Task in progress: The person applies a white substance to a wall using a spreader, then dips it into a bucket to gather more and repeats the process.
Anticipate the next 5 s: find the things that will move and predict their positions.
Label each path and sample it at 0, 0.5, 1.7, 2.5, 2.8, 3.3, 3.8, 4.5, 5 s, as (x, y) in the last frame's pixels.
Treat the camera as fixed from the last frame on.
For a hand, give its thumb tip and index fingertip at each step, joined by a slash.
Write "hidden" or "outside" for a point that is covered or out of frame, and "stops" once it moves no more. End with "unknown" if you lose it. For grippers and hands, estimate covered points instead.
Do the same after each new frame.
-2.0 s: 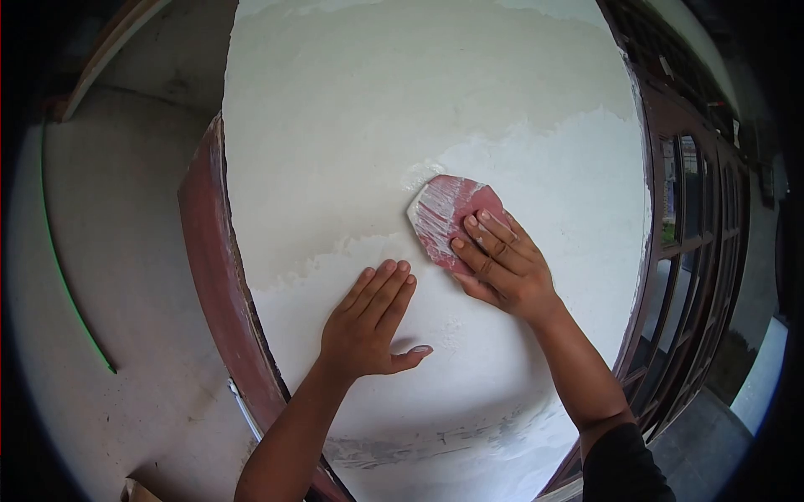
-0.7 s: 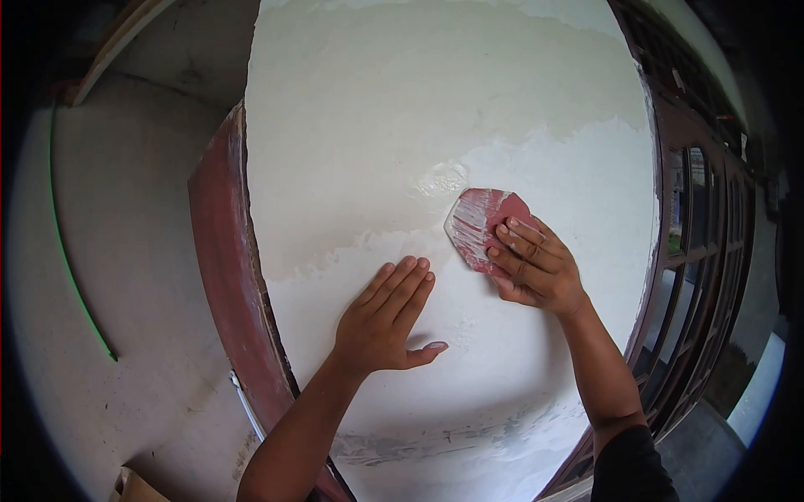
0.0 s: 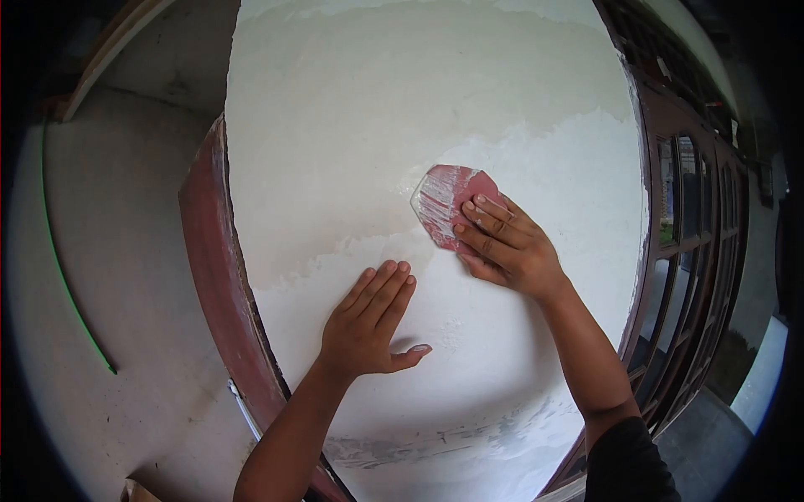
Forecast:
red plastic putty spreader: (457, 208) (456, 215) (458, 212) (468, 194) (476, 189) (437, 195) (443, 208) (448, 226) (441, 229)
right hand: (467, 256)/(461, 232) (465, 262)/(458, 235) (464, 260)/(459, 237) (471, 241)/(467, 217) (472, 233)/(470, 211) (448, 242)/(441, 217) (456, 254)/(448, 230) (457, 270)/(450, 250) (453, 271)/(444, 253)

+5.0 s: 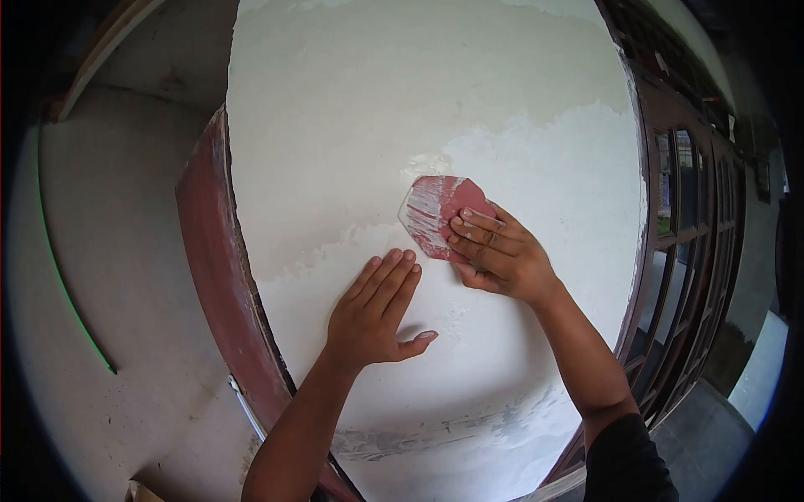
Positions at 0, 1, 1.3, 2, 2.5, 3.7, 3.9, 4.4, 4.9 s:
red plastic putty spreader: (446, 217) (464, 220) (518, 328) outside outside outside stops
right hand: (458, 259)/(449, 240) (468, 264)/(465, 245) (527, 368)/(534, 343) outside outside outside outside outside outside

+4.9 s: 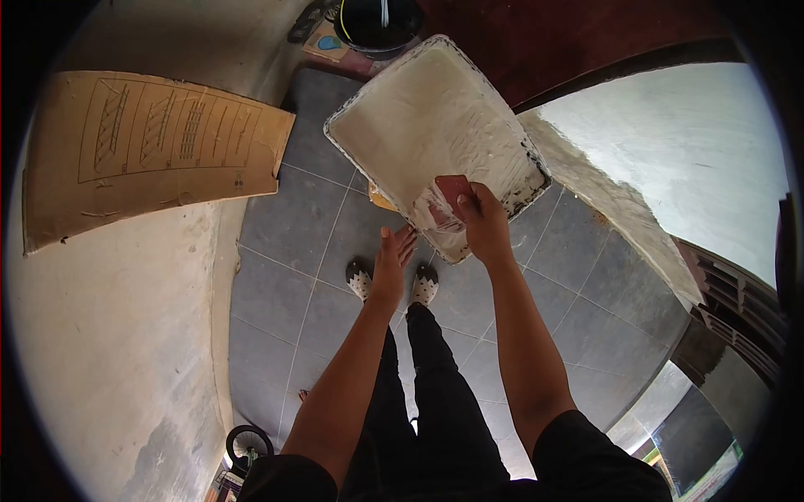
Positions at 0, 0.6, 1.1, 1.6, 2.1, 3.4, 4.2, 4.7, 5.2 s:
red plastic putty spreader: (442, 205) (447, 211) (447, 216) (444, 224) (439, 223) (673, 375) hidden hidden hidden
right hand: (461, 197)/(461, 190) (461, 208)/(465, 199) (458, 216)/(461, 202) (461, 225)/(463, 209) (456, 222)/(456, 207) (717, 377)/(697, 335) unknown

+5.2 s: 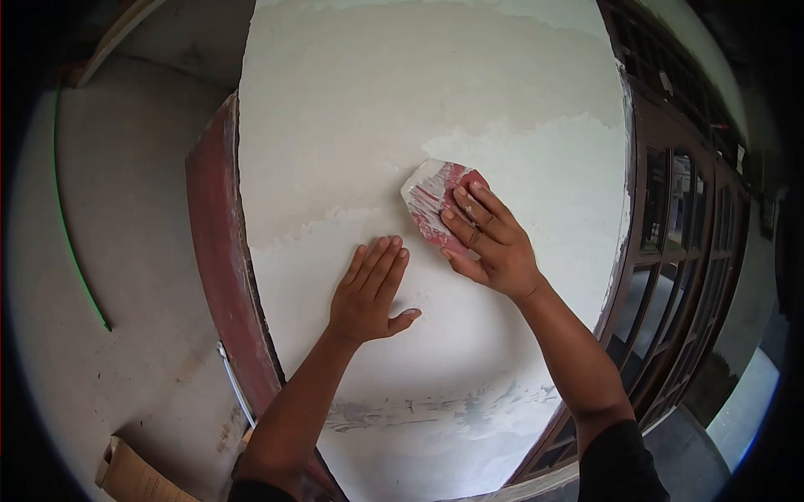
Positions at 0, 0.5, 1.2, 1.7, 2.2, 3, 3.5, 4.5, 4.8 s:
red plastic putty spreader: (445, 206) (463, 209) (455, 195) (470, 195) (454, 187) (478, 194) (460, 173) (443, 185) (448, 186)
right hand: (448, 242)/(447, 209) (464, 246)/(460, 221) (462, 237)/(454, 211) (475, 235)/(469, 209) (461, 232)/(453, 205) (479, 238)/(473, 209) (466, 215)/(460, 189) (453, 225)/(443, 199) (457, 232)/(447, 204)

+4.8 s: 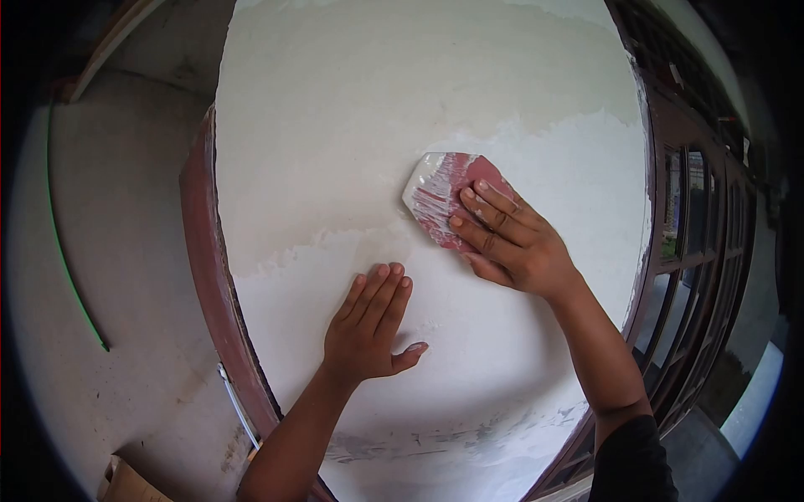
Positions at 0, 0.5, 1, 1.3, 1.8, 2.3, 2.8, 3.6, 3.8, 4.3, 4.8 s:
red plastic putty spreader: (454, 200) (428, 198) (442, 196) (467, 207) (492, 226) (469, 147) (455, 152) (468, 133) (500, 139) (460, 150) (425, 174)
right hand: (466, 254)/(453, 222) (448, 252)/(436, 222) (453, 249)/(445, 219) (469, 260)/(464, 227) (496, 275)/(496, 249) (506, 127)/(500, 138) (485, 133)/(487, 144) (501, 116)/(502, 128) (527, 119)/(523, 131) (491, 129)/(492, 139) (455, 153)/(463, 162)

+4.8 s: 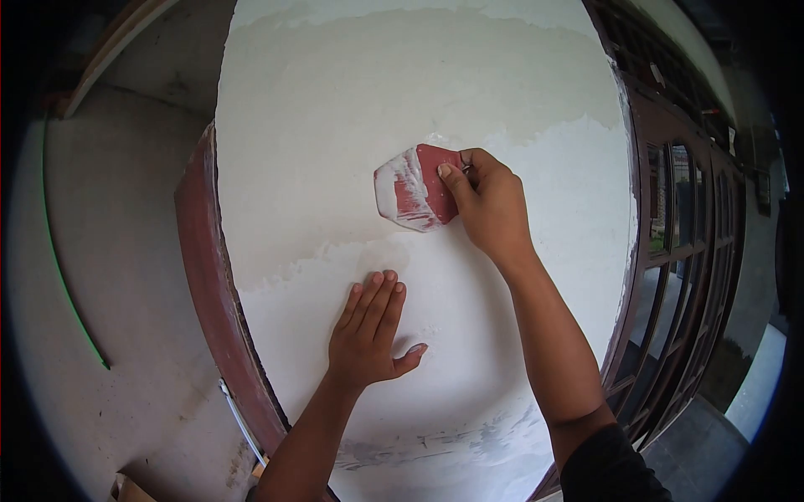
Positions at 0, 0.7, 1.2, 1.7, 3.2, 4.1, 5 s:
red plastic putty spreader: (420, 187) (495, 207) (485, 210) (486, 208) (490, 208) (502, 368) outside
right hand: (447, 166)/(454, 174) (525, 188)/(516, 195) (510, 190)/(504, 197) (514, 188)/(506, 195) (521, 191)/(513, 194) (530, 365)/(526, 360) outside

